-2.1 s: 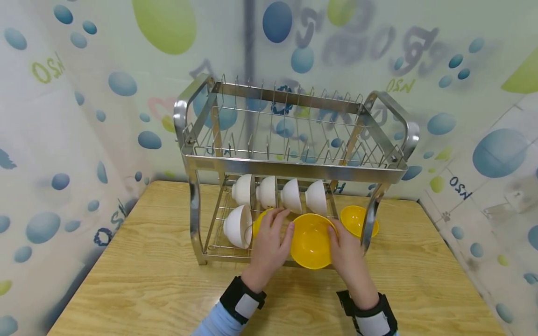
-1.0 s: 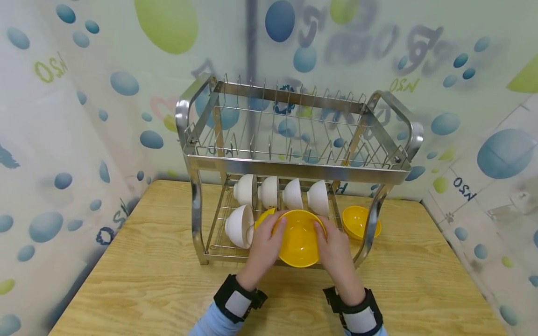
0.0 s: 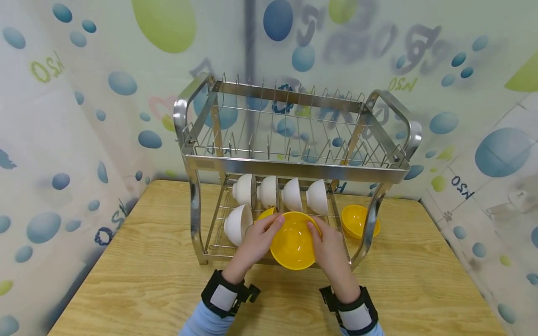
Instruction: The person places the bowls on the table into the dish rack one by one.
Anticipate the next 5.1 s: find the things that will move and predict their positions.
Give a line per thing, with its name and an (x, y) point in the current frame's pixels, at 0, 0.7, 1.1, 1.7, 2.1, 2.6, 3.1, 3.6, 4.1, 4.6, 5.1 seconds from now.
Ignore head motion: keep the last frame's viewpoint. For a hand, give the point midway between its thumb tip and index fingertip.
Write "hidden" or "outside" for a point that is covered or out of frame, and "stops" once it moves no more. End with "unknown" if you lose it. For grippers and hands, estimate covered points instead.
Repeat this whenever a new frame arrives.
yellow bowl: (295, 240) (292, 234) (291, 231) (292, 229) (295, 230) (298, 226) (297, 218) (299, 221) (299, 224) (295, 225) (295, 226)
left hand: (281, 216) (274, 212) (273, 209) (276, 209) (280, 210) (288, 207) (299, 207) (306, 215) (304, 219) stops
right hand: (303, 221) (311, 221) (334, 231) (362, 240) (360, 240) (356, 243) stops

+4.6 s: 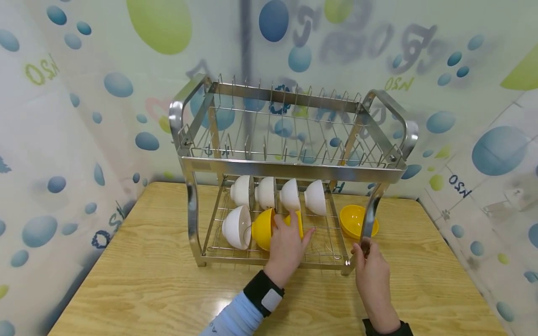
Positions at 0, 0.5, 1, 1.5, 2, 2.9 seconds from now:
left hand: (298, 220) (298, 220) (300, 221) (298, 223) (289, 219) (263, 214)
right hand: (354, 243) (354, 243) (354, 243) (361, 238) (368, 236) (383, 223)

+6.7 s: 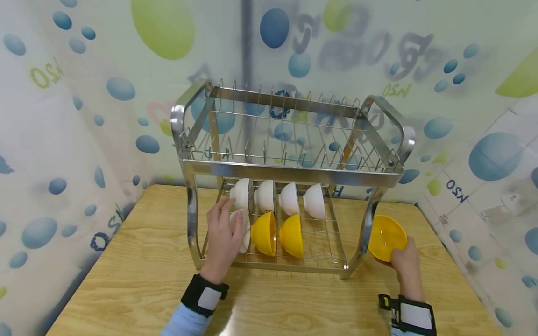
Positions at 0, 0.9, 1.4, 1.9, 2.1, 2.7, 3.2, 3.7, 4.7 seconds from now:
yellow bowl: (386, 238) (390, 254) (393, 265) (377, 263) (369, 261) (343, 258) (324, 253) (316, 247) (310, 247)
left hand: (233, 207) (243, 205) (246, 206) (256, 207) (260, 208) (271, 212) (277, 216) (283, 219) (290, 228)

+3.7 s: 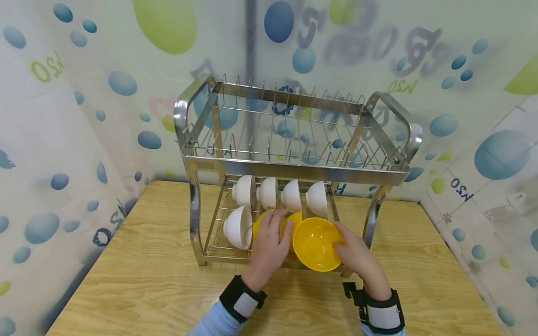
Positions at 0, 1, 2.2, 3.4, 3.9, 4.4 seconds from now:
yellow bowl: (319, 245) (313, 245) (310, 246) (309, 240) (309, 241) (312, 235)
left hand: (286, 216) (293, 225) (290, 222) (292, 222) (291, 222) (293, 217)
right hand: (327, 233) (322, 232) (326, 230) (367, 247) (355, 247) (351, 249)

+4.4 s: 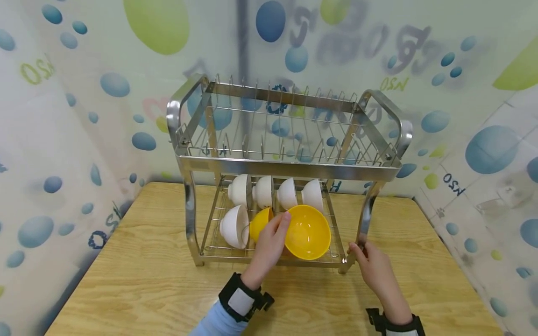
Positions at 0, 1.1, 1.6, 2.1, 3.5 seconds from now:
yellow bowl: (307, 232) (322, 217) (324, 222) (324, 224) (320, 225)
left hand: (288, 215) (327, 211) (329, 216) (328, 220) (324, 223)

